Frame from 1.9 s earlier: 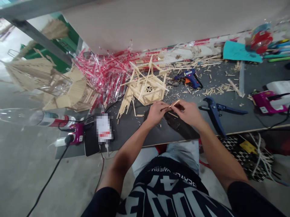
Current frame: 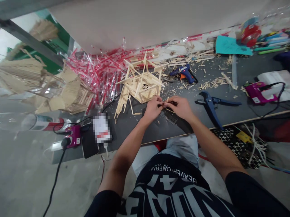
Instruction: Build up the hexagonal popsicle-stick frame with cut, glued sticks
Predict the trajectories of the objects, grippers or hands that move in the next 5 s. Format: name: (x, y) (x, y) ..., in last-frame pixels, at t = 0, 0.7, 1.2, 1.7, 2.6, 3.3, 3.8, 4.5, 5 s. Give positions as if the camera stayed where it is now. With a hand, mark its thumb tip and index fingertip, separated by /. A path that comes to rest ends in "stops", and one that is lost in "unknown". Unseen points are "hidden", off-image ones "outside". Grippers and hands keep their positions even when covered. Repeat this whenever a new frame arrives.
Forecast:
blue cutting pliers: (210, 104) (210, 104) (210, 104) (214, 103) (185, 106) (181, 103) (181, 104) (195, 100) (200, 97)
bunch of short wooden sticks: (165, 102) (170, 101) (166, 100) (168, 101) hidden (171, 99) (172, 101) (163, 101) (153, 98)
left hand: (165, 105)/(161, 103) (173, 102)/(171, 108) (171, 104)/(168, 108) (171, 105)/(168, 110) unknown
right hand: (163, 104)/(165, 106) (165, 101)/(170, 104) (195, 106)/(197, 101) (210, 113)/(221, 99) (190, 117)/(187, 117) (181, 109)/(184, 115) (183, 112)/(186, 117) (196, 107)/(208, 104) (188, 107)/(195, 101)

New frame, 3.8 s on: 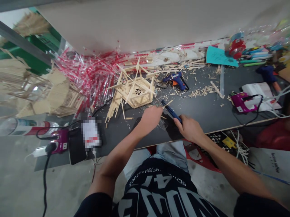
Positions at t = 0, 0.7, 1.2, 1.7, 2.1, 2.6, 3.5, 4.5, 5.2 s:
blue cutting pliers: (172, 112) (185, 108) (188, 106) (187, 103) stops
blue hot glue gun: (176, 80) (176, 80) (176, 80) (176, 80) (176, 80) (176, 80) (176, 81) (165, 47) (141, 57)
bunch of short wooden sticks: (164, 107) (155, 107) (145, 104) (157, 115) (155, 117) (153, 116) (105, 79) (106, 79) (114, 65)
left hand: (157, 110)/(158, 113) (159, 107)/(160, 111) (151, 106)/(148, 108) (149, 114)/(154, 115) (150, 117)/(155, 117) (149, 119)/(151, 121) (107, 83)/(105, 87) (109, 82)/(107, 85) (115, 69)/(118, 67)
right hand: (175, 118)/(178, 123) (186, 114)/(198, 111) (179, 114)/(186, 107) (163, 117)/(161, 119) (156, 116)/(158, 119) (153, 115)/(157, 118) (172, 87)/(180, 84) (161, 60)/(167, 52) (143, 68)/(143, 57)

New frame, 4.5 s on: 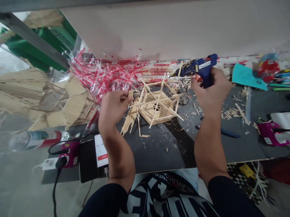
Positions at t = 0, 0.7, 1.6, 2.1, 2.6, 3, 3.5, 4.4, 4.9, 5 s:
blue hot glue gun: (200, 68) (177, 78) (204, 68) (174, 77) (171, 78) (172, 78) (191, 73) (185, 76) (199, 90) (199, 90)
bunch of short wooden sticks: (130, 95) (146, 86) (136, 83) (133, 86) (133, 86) (134, 86) (132, 87) (135, 88) (146, 90) (149, 91)
left hand: (133, 99)/(130, 102) (147, 90)/(151, 88) (142, 85)/(139, 85) (143, 86)/(135, 94) (142, 89)/(135, 94) (144, 88)/(134, 95) (142, 89)/(133, 94) (147, 90)/(136, 95) (150, 95)/(149, 98) (152, 96)/(150, 102)
right hand: (193, 79)/(200, 72) (175, 90)/(178, 78) (194, 81)/(200, 68) (176, 87)/(177, 75) (174, 88)/(173, 76) (175, 89)/(173, 76) (193, 83)/(191, 70) (188, 83)/(187, 73) (196, 97)/(201, 96) (197, 92)/(200, 90)

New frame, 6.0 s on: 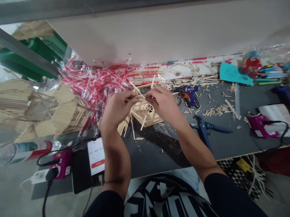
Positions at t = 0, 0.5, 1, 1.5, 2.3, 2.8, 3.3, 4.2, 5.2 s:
bunch of short wooden sticks: (140, 96) (126, 95) (129, 95) (130, 95) (132, 99) (132, 100) (132, 99) (132, 99) (117, 95)
single cut wooden stick: (145, 96) (143, 87) (142, 87) (143, 88) (142, 88) (142, 88) (143, 87) (142, 88) (145, 88)
curved translucent glue stick: hidden hidden hidden hidden hidden hidden hidden (175, 66) (188, 67)
left hand: (138, 99)/(139, 100) (130, 95)/(133, 96) (132, 95)/(133, 96) (133, 96)/(135, 97) (135, 99)/(139, 101) (135, 100)/(139, 101) (135, 100)/(140, 100) (135, 100)/(139, 101) (118, 97)/(121, 98)
right hand: (148, 97)/(145, 102) (151, 90)/(148, 93) (149, 90)/(147, 92) (149, 91)/(147, 93) (147, 92)/(143, 92) (149, 91)/(145, 93) (149, 91)/(145, 93) (148, 91)/(144, 92) (195, 69)/(195, 74)

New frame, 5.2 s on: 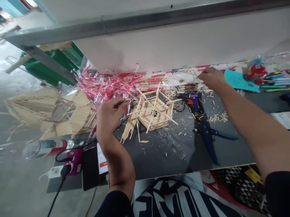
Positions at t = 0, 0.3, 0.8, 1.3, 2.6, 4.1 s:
blue hot glue gun: (194, 99) (194, 99) (194, 99) (194, 99) hidden (174, 82)
bunch of short wooden sticks: (126, 101) (124, 103) (122, 106) (119, 104) (130, 96) hidden
curved translucent glue stick: (192, 74) (229, 70) (251, 101) (224, 104) stops
left hand: (127, 103)/(129, 103) (124, 105)/(125, 103) (125, 107)/(124, 105) (121, 108)/(121, 107) (132, 96)/(131, 98) unknown
right hand: (198, 76)/(198, 81) (231, 63)/(225, 59) (225, 115)/(220, 115) (204, 112)/(206, 107) unknown

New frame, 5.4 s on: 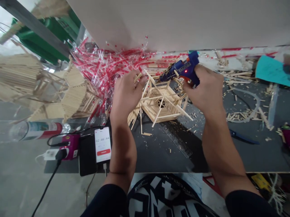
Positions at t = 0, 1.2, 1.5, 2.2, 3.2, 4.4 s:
blue hot glue gun: (184, 68) (203, 64) (199, 65) (198, 66) hidden (224, 83)
bunch of short wooden sticks: (138, 78) (138, 78) (138, 78) (141, 76) (148, 79) (166, 83)
left hand: (145, 79)/(143, 85) (147, 80)/(142, 85) (147, 79)/(141, 85) (146, 71)/(144, 82) (148, 81)/(154, 84) (159, 87)/(162, 91)
right hand: (183, 82)/(182, 75) (202, 78)/(201, 75) (199, 77)/(199, 77) (195, 77)/(198, 76) unknown

